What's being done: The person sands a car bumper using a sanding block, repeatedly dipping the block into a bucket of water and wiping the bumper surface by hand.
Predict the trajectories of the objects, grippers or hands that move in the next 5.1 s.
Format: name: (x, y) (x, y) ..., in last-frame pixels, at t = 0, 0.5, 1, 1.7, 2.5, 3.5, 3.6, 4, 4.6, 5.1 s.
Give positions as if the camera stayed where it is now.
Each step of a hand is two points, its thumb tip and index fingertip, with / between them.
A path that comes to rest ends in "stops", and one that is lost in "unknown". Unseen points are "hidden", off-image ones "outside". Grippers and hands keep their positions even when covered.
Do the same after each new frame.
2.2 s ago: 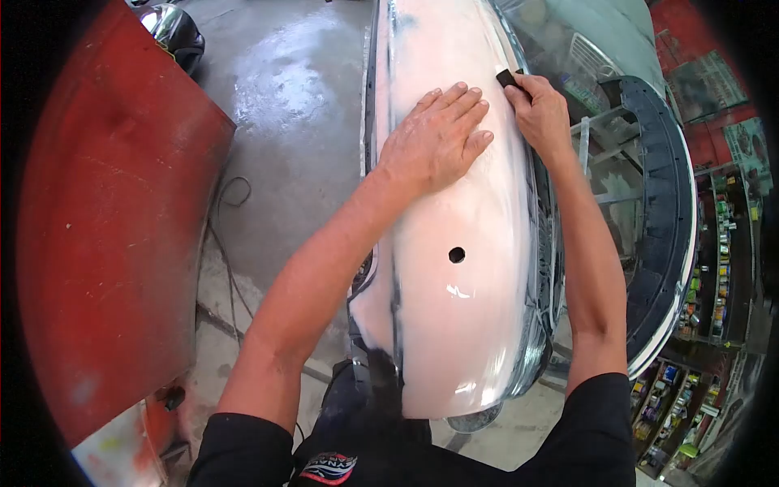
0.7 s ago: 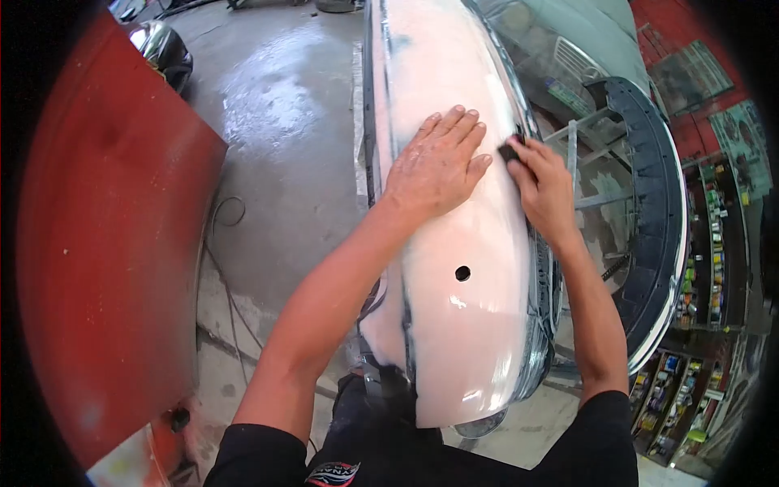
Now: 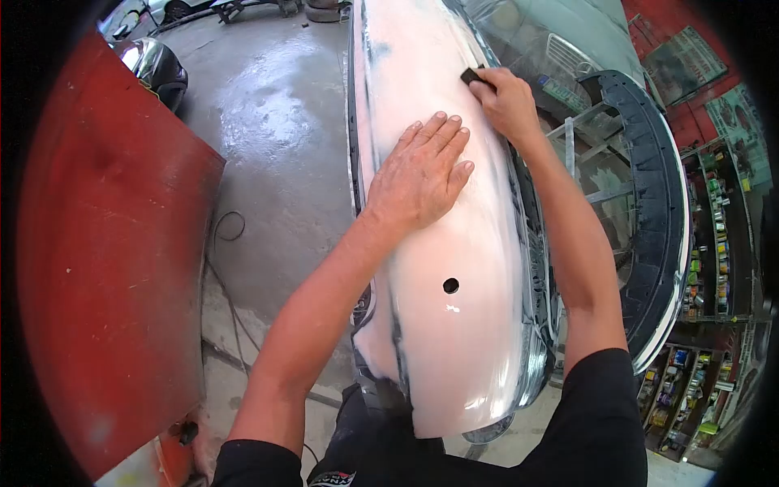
black and pink sanding block: (473, 77) (475, 71) (474, 72) (558, 414) (556, 454) (547, 425) (552, 401) (537, 229) (512, 206) (506, 177)
right hand: (478, 92)/(476, 79) (479, 87)/(481, 75) (476, 87)/(478, 76) (545, 427)/(557, 410) (551, 462)/(556, 449) (536, 436)/(547, 424) (541, 413)/(553, 399) (535, 250)/(538, 224) (516, 226)/(510, 204) (507, 184)/(504, 162)

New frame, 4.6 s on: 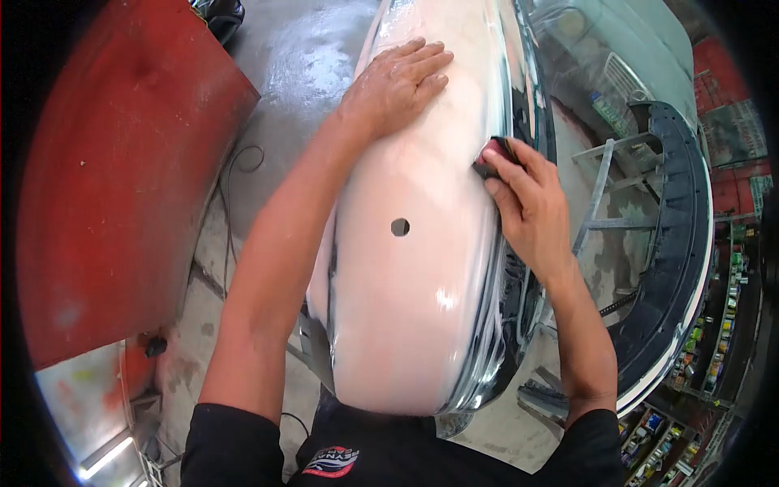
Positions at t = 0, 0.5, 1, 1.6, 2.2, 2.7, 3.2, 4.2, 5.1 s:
black and pink sanding block: (493, 157) (496, 128) (492, 95) (493, 50) (490, 69) (488, 91) (492, 103) (488, 46) (480, 52)
right hand: (495, 183)/(490, 153) (495, 135)/(497, 112) (492, 106)/(495, 90) (492, 72)/(490, 60) (491, 92)/(490, 69) (491, 100)/(490, 80) (488, 94)/(489, 72) (490, 62)/(493, 48) (483, 72)/(482, 54)

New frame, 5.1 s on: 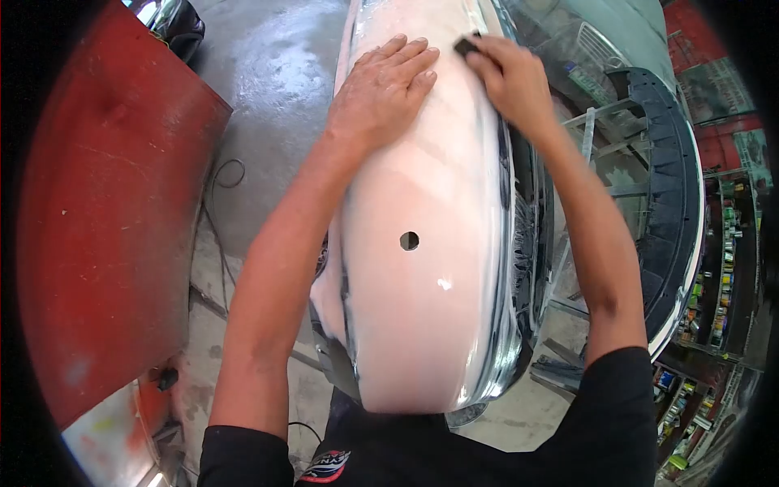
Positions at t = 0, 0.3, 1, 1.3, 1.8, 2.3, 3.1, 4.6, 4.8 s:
black and pink sanding block: (467, 46) (482, 118) (470, 29) (478, 51) (469, 28) (465, 19) (470, 23) (573, 362) (567, 368)
left hand: (429, 74)/(431, 52) (428, 73)/(432, 50) (428, 74)/(432, 51) (428, 73)/(430, 51) (427, 75)/(431, 51) (428, 74)/(431, 52) (428, 74)/(432, 52) (484, 382)/(506, 329) (465, 411)/(490, 377)
right hand: (473, 67)/(470, 48) (487, 120)/(479, 91) (475, 47)/(472, 31) (481, 66)/(480, 47) (474, 43)/(475, 30) (470, 39)/(473, 27) (475, 34)/(473, 20) (569, 375)/(577, 352) (562, 380)/(571, 356)

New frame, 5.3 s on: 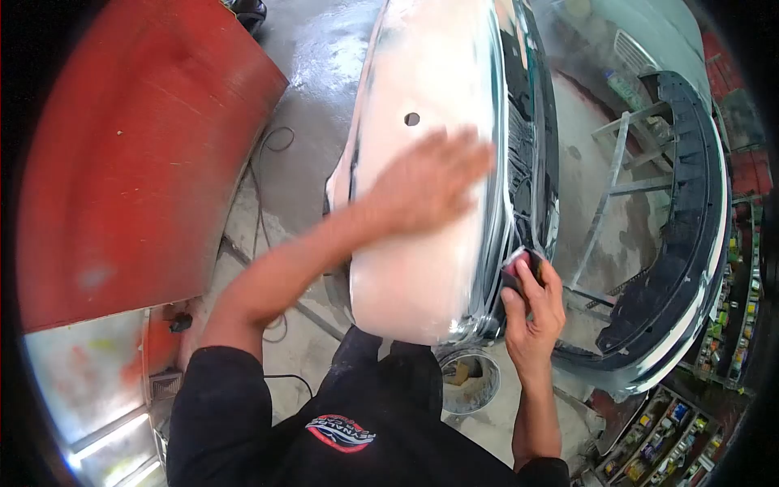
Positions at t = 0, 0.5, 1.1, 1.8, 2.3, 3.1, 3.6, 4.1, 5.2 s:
black and pink sanding block: (520, 270) (456, 288) (485, 102) (472, 81) (487, 68) (485, 33) (480, 3) outside (478, 24)
left hand: (463, 201)/(488, 158) (421, 49)/(422, 40) (426, 44)/(424, 24) stops
right hand: (509, 292)/(517, 263) (467, 312)/(448, 286) (493, 131)/(478, 101) (482, 106)/(466, 82) (490, 97)/(484, 72) (490, 47)/(483, 31) (482, 11)/(484, 5) (482, 3)/outside (479, 24)/(479, 15)

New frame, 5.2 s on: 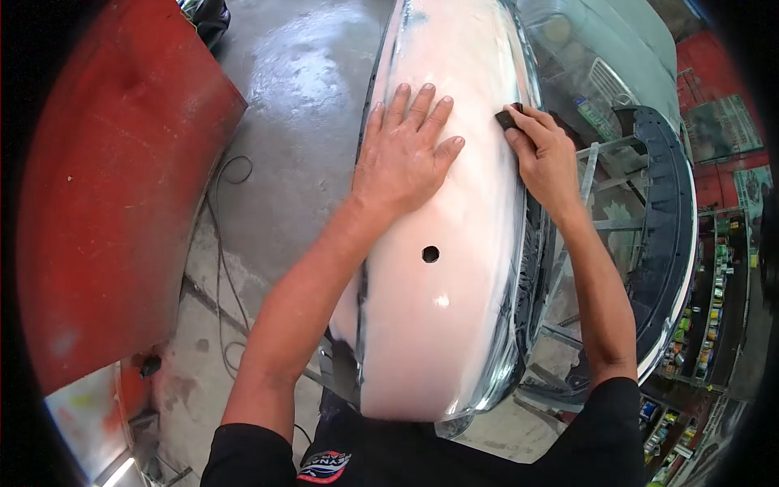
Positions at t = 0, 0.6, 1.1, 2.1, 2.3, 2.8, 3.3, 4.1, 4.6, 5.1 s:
black and pink sanding block: (509, 117) (501, 71) (497, 53) (503, 75) (507, 94) (503, 67) (502, 57) (503, 79) (510, 160) (575, 343)
left hand: (452, 140)/(443, 100) (454, 141)/(443, 101) (455, 143)/(443, 103) (454, 141)/(442, 99) (454, 140)/(442, 100) (456, 141)/(445, 99) (453, 142)/(444, 100) (455, 141)/(445, 101) (451, 139)/(446, 101) (487, 229)/(508, 187)
right hand: (511, 119)/(510, 102) (504, 84)/(501, 69) (500, 64)/(504, 54) (505, 83)/(507, 70) (508, 102)/(506, 84) (505, 80)/(505, 65) (505, 71)/(507, 59) (507, 90)/(502, 72) (513, 182)/(508, 156) (567, 359)/(577, 339)

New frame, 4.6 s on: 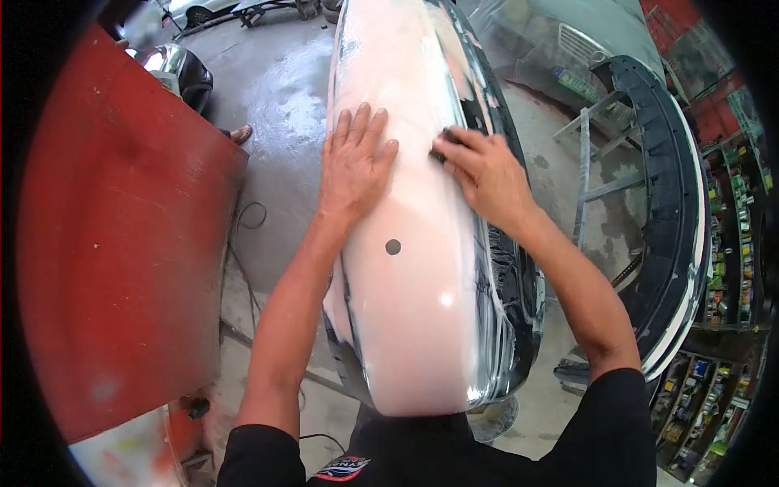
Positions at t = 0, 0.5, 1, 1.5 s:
black and pink sanding block: (444, 145) (570, 308) (552, 400) (527, 441)
left hand: (389, 144)/(380, 113) (439, 213)/(452, 170) (441, 64)/(445, 51) (469, 145)/(469, 109)
right hand: (454, 164)/(440, 142) (566, 326)/(570, 303) (547, 410)/(555, 395) (519, 449)/(529, 437)

